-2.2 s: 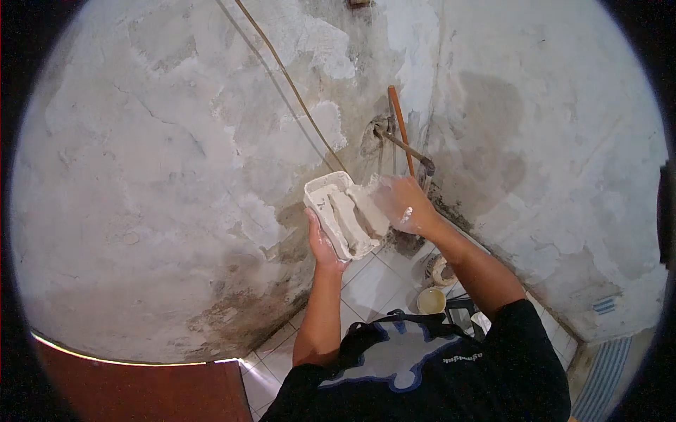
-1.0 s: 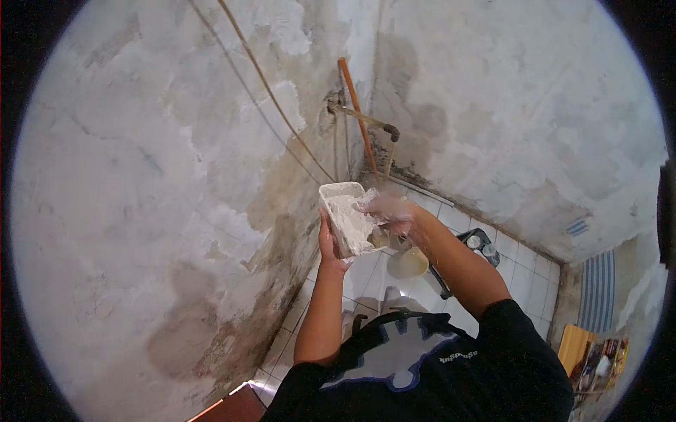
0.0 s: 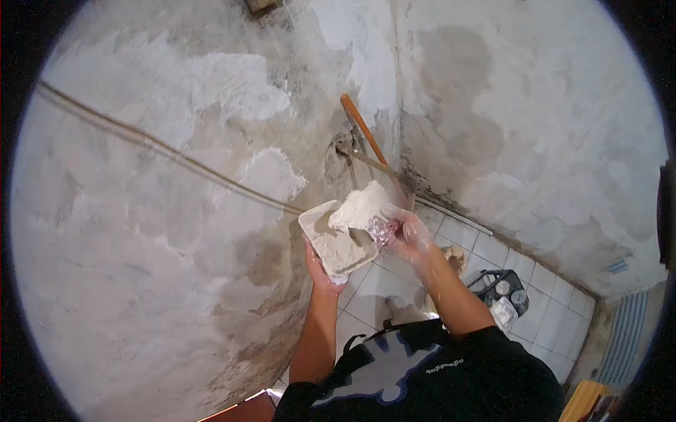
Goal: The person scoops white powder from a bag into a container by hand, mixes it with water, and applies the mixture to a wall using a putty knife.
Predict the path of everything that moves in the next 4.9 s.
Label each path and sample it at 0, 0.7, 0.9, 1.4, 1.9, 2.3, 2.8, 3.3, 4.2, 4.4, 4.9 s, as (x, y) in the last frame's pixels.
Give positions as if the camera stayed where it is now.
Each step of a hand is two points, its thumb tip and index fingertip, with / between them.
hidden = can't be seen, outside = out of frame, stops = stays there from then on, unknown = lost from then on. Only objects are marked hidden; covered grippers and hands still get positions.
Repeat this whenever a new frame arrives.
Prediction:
white rectangular plastic tub: (337, 239) (330, 229) (329, 234) (317, 255) (326, 252) (321, 255) (323, 252) (316, 263) stops
putty knife: (372, 216) (350, 163) (352, 156) (327, 171) (358, 180) (338, 160) (339, 193) (332, 178) (332, 182) (348, 180) (333, 200)
left hand: (307, 235)/(328, 219) (301, 232)/(317, 218) (302, 239)/(317, 224) (290, 260)/(305, 244) (302, 256)/(316, 242) (298, 259)/(312, 243) (299, 254)/(314, 240) (291, 267)/(305, 251) (299, 262)/(313, 248) (294, 264)/(308, 248) (295, 267)/(308, 251)
right hand: (385, 209)/(376, 207) (363, 164)/(360, 161) (359, 159)/(357, 155) (324, 189)/(326, 176) (355, 186)/(355, 185) (337, 160)/(337, 161) (342, 195)/(339, 193) (322, 190)/(326, 181) (332, 191)/(332, 188) (347, 185)/(345, 187) (340, 212)/(335, 205)

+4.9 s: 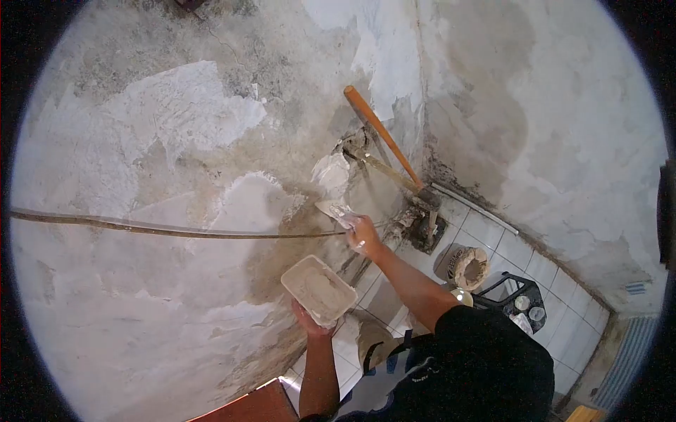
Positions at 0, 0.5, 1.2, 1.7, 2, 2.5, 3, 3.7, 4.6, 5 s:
putty knife: (340, 213) (350, 179) (366, 208) (345, 183) (347, 205) (362, 186) (344, 194) (337, 210) (343, 182) (345, 159)
left hand: (293, 296)/(309, 277) (289, 296)/(304, 278) (292, 294)/(308, 276) (289, 295)/(305, 279) (295, 285)/(312, 268) (291, 287)/(308, 271) (293, 284)/(310, 268) (286, 295)/(301, 279) (286, 295)/(303, 277) (277, 298)/(295, 277)
right hand: (347, 228)/(342, 219) (351, 182)/(348, 188) (370, 207)/(368, 207) (337, 196)/(342, 193) (351, 215)/(350, 211) (366, 187)/(366, 187) (349, 205)/(348, 199) (343, 227)/(338, 216) (339, 191)/(337, 191) (336, 167)/(340, 159)

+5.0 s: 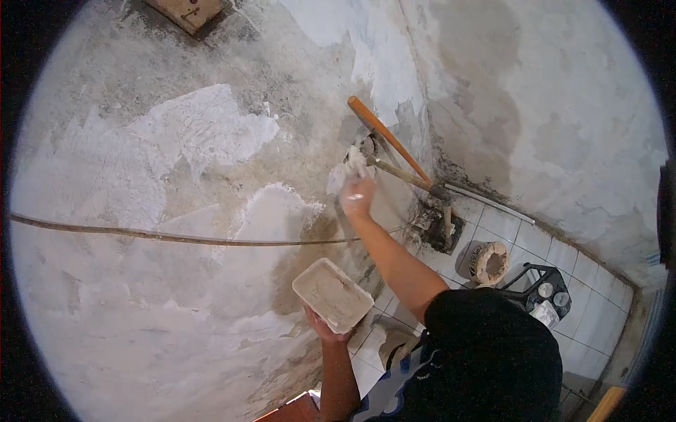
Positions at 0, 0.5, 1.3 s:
white rectangular plastic tub: (333, 294) (344, 286) (344, 285)
putty knife: (356, 166) (360, 187) (369, 191)
left hand: (303, 303)/(319, 282) (313, 293)/(334, 271) (314, 291)/(331, 271)
right hand: (348, 173)/(351, 166) (358, 197)/(357, 193) (367, 200)/(364, 192)

